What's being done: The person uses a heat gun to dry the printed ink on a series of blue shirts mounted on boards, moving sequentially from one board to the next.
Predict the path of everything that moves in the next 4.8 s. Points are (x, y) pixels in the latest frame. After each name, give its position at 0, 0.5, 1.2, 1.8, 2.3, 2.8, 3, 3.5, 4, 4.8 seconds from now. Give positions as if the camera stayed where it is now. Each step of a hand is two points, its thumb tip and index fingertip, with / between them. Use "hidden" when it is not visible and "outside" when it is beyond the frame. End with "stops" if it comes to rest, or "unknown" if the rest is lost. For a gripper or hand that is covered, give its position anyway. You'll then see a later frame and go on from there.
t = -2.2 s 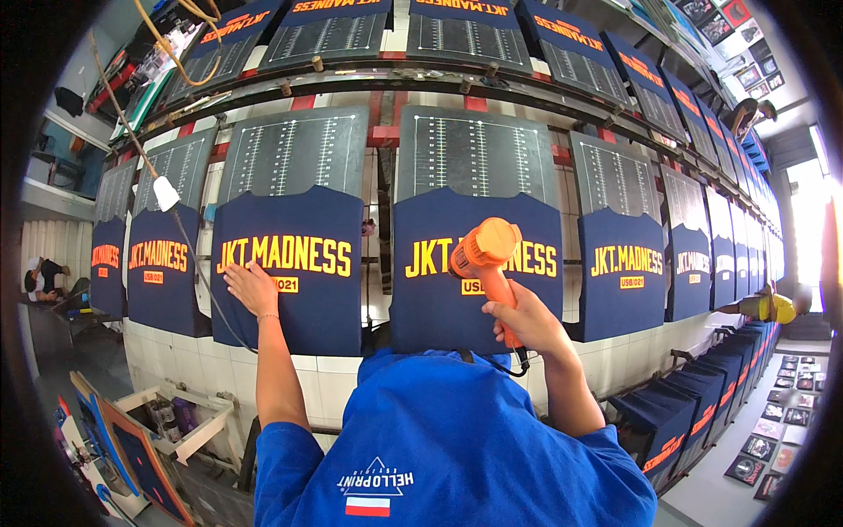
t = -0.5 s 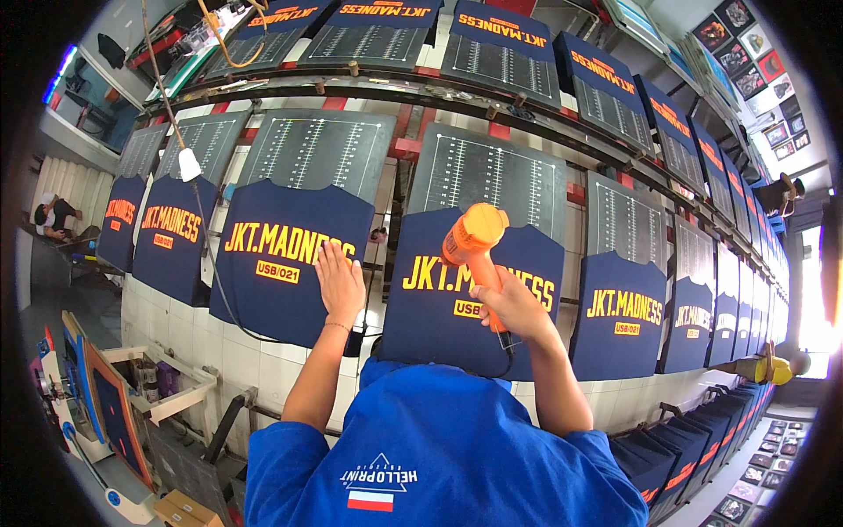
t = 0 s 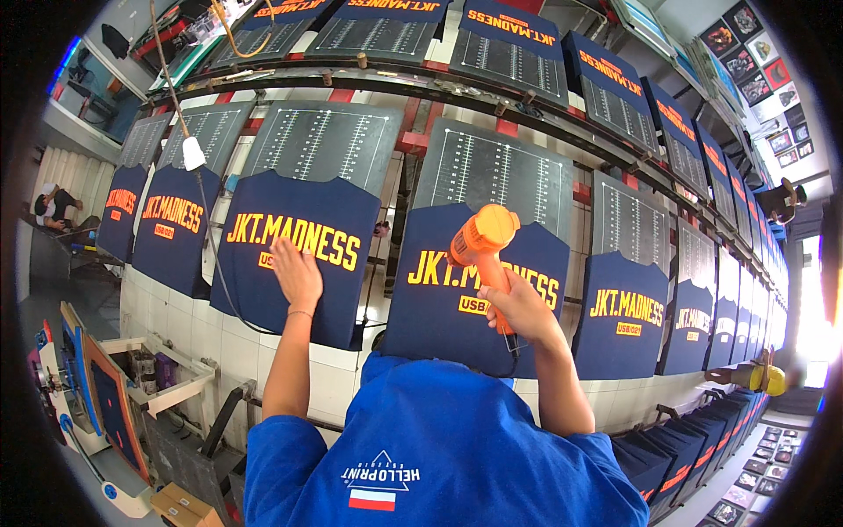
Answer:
orange heat gun: (486, 248) (478, 273) (461, 254) (474, 240) (457, 239) (453, 265) (451, 268) (434, 264) (442, 266) (443, 267)
left hand: (305, 251)/(283, 238) (318, 270)/(292, 259) (291, 265)/(266, 261) (329, 284)/(303, 269) unknown
right hand: (481, 290)/(483, 283) (476, 320)/(479, 313) (462, 300)/(463, 295) (471, 285)/(474, 276) (456, 281)/(460, 277) (457, 309)/(459, 302) (456, 315)/(458, 307) (437, 311)/(439, 302) (446, 316)/(447, 299) (446, 315)/(449, 308)

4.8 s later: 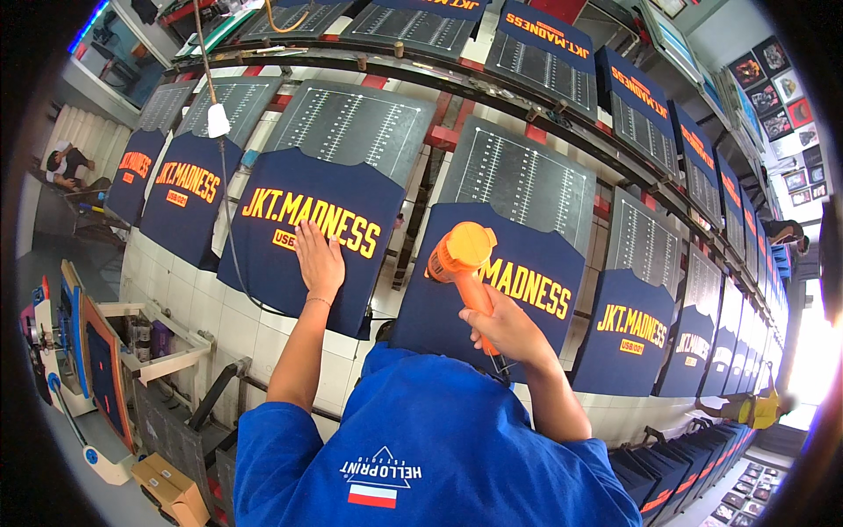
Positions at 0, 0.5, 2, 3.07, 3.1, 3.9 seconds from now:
orange heat gun: (465, 265) (476, 241) (483, 276) (508, 308) (509, 309) (518, 305)
left hand: (332, 238)/(309, 221) (378, 262)/(360, 235) (355, 237)/(337, 213) unknown
right hand: (463, 313)/(466, 306) (469, 284)/(472, 279) (481, 323)/(482, 309) (506, 352)/(508, 345) (507, 351)/(509, 345) (516, 349)/(515, 338)

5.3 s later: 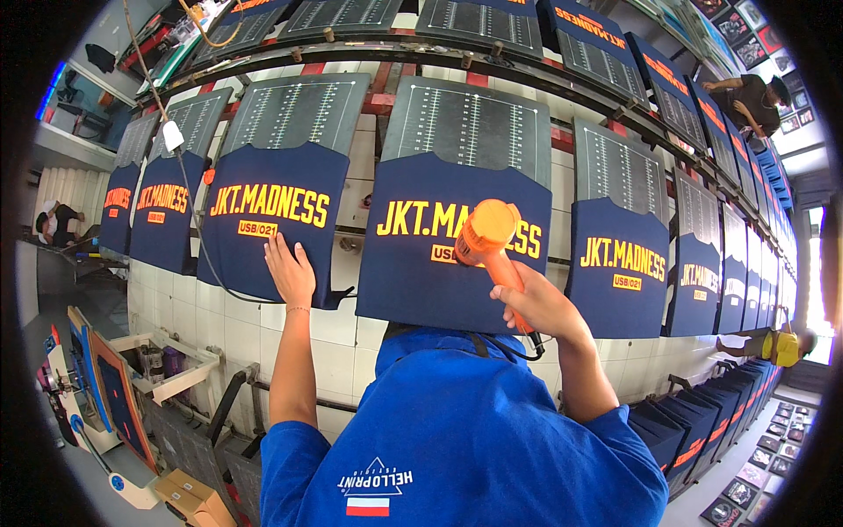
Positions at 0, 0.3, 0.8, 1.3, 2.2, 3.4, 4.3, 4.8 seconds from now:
orange heat gun: (490, 242) (494, 245) (504, 246) (515, 242) (523, 250) (501, 245) (499, 245) (635, 346)
black power cord with white plug: (219, 281) (219, 281) (219, 281) (219, 281) (219, 281) (219, 281) (235, 258) (493, 344)
right hand: (496, 290)/(498, 283) (499, 294)/(502, 287) (508, 294)/(508, 286) (513, 288)/(515, 282) (521, 295)/(522, 288) (493, 284)/(497, 279) (498, 308)/(495, 274) (608, 393)/(609, 369)

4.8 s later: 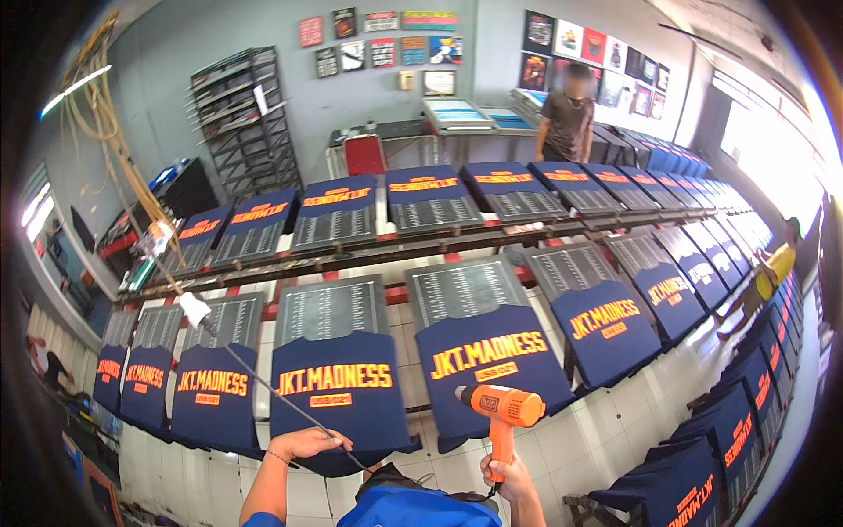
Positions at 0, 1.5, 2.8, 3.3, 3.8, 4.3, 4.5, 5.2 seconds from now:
orange heat gun: (502, 415) (549, 288) (562, 304) (551, 296) (557, 296) (566, 302) (575, 301) (567, 309)
black power cord with white plug: (329, 436) (340, 465) (320, 399) stops
left hand: (341, 439)/(350, 448) (343, 471)/(349, 479) (341, 391)/(320, 390) (359, 386)/(339, 385) (354, 401)/(331, 403) (363, 380)/(342, 378) (366, 384)/(345, 380) (377, 374)/(360, 365)
right hand: (490, 464)/(490, 446) (558, 318)/(556, 320) (563, 335)/(563, 339) (553, 321)/(552, 330) (564, 320)/(558, 326) (570, 335)/(569, 336) (576, 333)/(574, 333) (572, 340)/(571, 342)

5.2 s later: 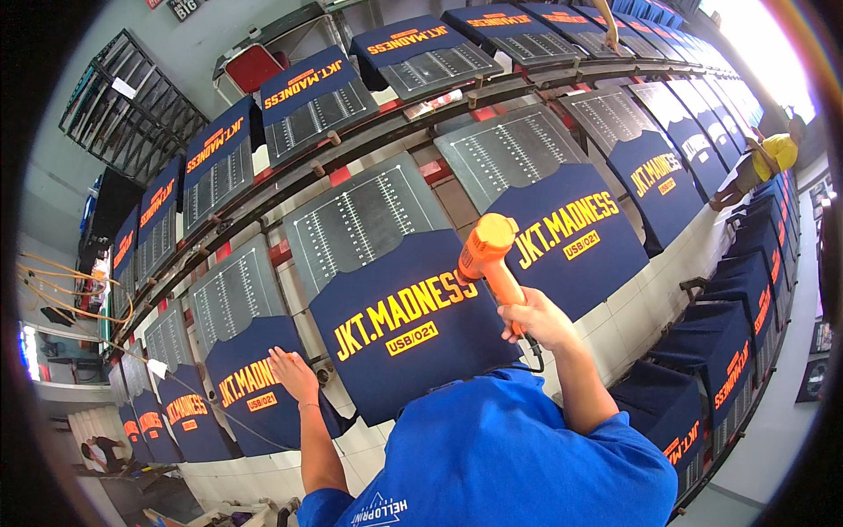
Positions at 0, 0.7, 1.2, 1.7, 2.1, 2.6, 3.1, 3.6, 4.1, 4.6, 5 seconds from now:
orange heat gun: (490, 254) (472, 246) (480, 259) (489, 260) (495, 270) (490, 275) (470, 278) (477, 274) (466, 264) (456, 253) (459, 254)
left hand: (293, 355)/(276, 348) (272, 387)/(258, 394) (268, 399)/(256, 407) (280, 395)/(265, 398) unknown
right hand: (498, 310)/(500, 306) (482, 302)/(483, 299) (489, 317)/(492, 313) (501, 319)/(502, 316) (508, 324)/(511, 325) (508, 331)/(510, 328) (489, 333)/(493, 331) (497, 330)/(498, 327) (484, 320)/(485, 314) (473, 310)/(476, 308) (469, 309)/(471, 304)

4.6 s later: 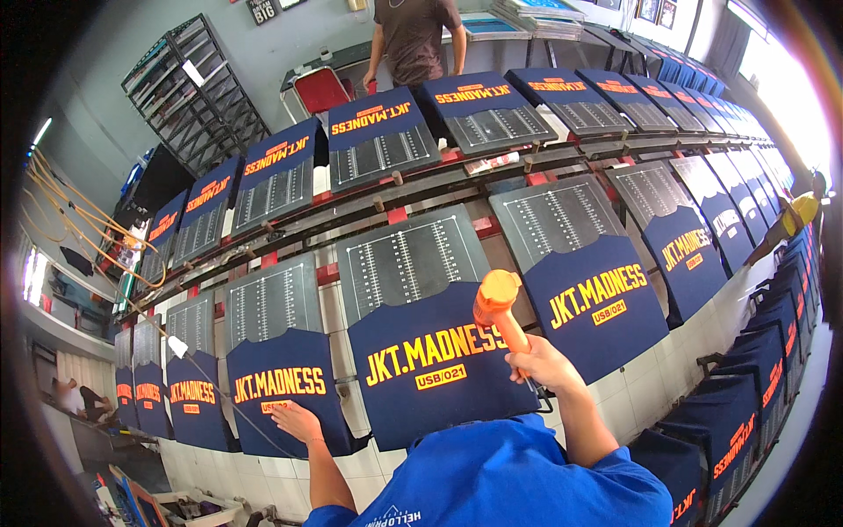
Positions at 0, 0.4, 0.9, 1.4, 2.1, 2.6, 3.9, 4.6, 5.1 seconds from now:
orange heat gun: (498, 304) (501, 306) (509, 305) (495, 309) (478, 305) (478, 320) (488, 342) (474, 336) (464, 322)
left hand: (289, 402)/(275, 406) (303, 404)/(287, 406) (308, 406)/(292, 406) (300, 401)/(284, 403) (303, 402)/(285, 401) (258, 396)/(245, 402) (258, 392)/(245, 397) (297, 387)/(279, 384) (284, 384)/(268, 381)
right hand: (505, 357)/(508, 356) (502, 356)/(504, 351) (511, 357)/(512, 354) (507, 360)/(509, 358) (483, 356)/(486, 353) (487, 371)/(492, 367) (488, 394)/(494, 387) (478, 390)/(483, 385) (474, 373)/(477, 368)

